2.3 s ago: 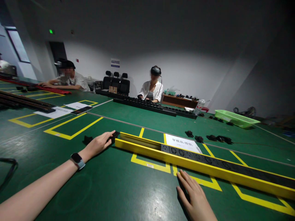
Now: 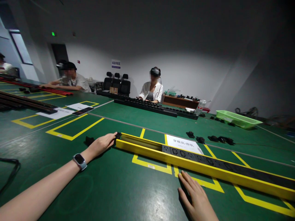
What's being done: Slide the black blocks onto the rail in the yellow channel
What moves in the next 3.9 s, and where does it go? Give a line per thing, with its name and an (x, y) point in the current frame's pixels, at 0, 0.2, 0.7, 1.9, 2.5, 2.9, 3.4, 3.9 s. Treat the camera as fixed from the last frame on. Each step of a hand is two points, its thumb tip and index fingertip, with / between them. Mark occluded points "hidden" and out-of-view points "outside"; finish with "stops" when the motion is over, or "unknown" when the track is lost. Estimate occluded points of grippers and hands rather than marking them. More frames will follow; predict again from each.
black socket block: (118, 136) (119, 136) (121, 136) (132, 140) (141, 142) (147, 144) (151, 146) (156, 148)
left hand: (114, 142)/(118, 138) (114, 142)/(119, 138) (115, 143)/(120, 137) (122, 149)/(132, 142) (130, 151)/(141, 143) (137, 154)/(148, 146) (141, 157)/(151, 148) (148, 159)/(156, 151)

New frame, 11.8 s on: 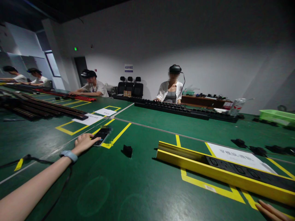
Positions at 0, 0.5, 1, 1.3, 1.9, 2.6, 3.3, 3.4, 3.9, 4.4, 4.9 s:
smartphone: (101, 136) (101, 136) (106, 140) (111, 148) (118, 156) stops
left hand: (101, 137)/(93, 136) (102, 140)/(93, 133) (109, 150)/(100, 136) (116, 161)/(107, 141) (121, 170)/(115, 149) stops

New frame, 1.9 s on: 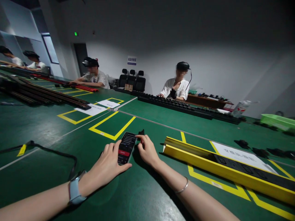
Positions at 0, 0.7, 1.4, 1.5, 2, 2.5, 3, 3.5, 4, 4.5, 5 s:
right hand: (140, 143)/(135, 137) (137, 147)/(132, 141) (135, 149)/(129, 142) (135, 149)/(130, 141) (137, 147)/(133, 140) (136, 148)/(132, 140) (136, 147)/(132, 141) (136, 146)/(132, 146) (136, 146)/(132, 146) (142, 141)/(142, 144) (141, 141)/(141, 144)

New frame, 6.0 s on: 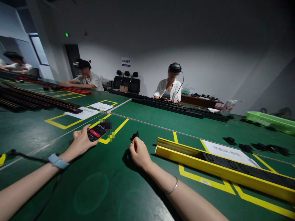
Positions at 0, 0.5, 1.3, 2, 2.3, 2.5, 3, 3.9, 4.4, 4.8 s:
black socket block: (135, 136) (135, 136) (135, 136) (135, 136) (135, 136) (135, 136) (135, 136) (141, 135) (132, 131) (144, 131)
smartphone: (98, 131) (95, 126) (96, 118) (94, 119) (93, 120) (92, 120) (94, 119) (100, 119) stops
left hand: (98, 138)/(91, 125) (95, 131)/(86, 121) (96, 121)/(85, 117) (95, 124)/(84, 118) (86, 121)/(81, 118) (88, 123)/(81, 118) (93, 123)/(80, 119) (148, 137)/(147, 134) (140, 134)/(131, 125) (155, 136)/(147, 128)
right hand: (133, 145)/(132, 147) (133, 144)/(132, 146) (132, 144)/(132, 146) (132, 145)/(132, 147) (132, 145)/(132, 147) (132, 146)/(132, 148) (132, 155)/(133, 157) (211, 205)/(213, 210) (216, 208)/(217, 212) (219, 211)/(221, 215)

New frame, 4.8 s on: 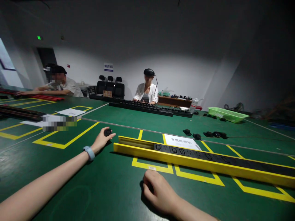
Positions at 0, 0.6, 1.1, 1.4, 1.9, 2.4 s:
black socket block: (108, 132) (111, 136) (112, 139) (112, 140) (113, 140) (115, 139)
left hand: (114, 134)/(110, 128) (113, 135)/(112, 132) (115, 135)/(114, 135) stops

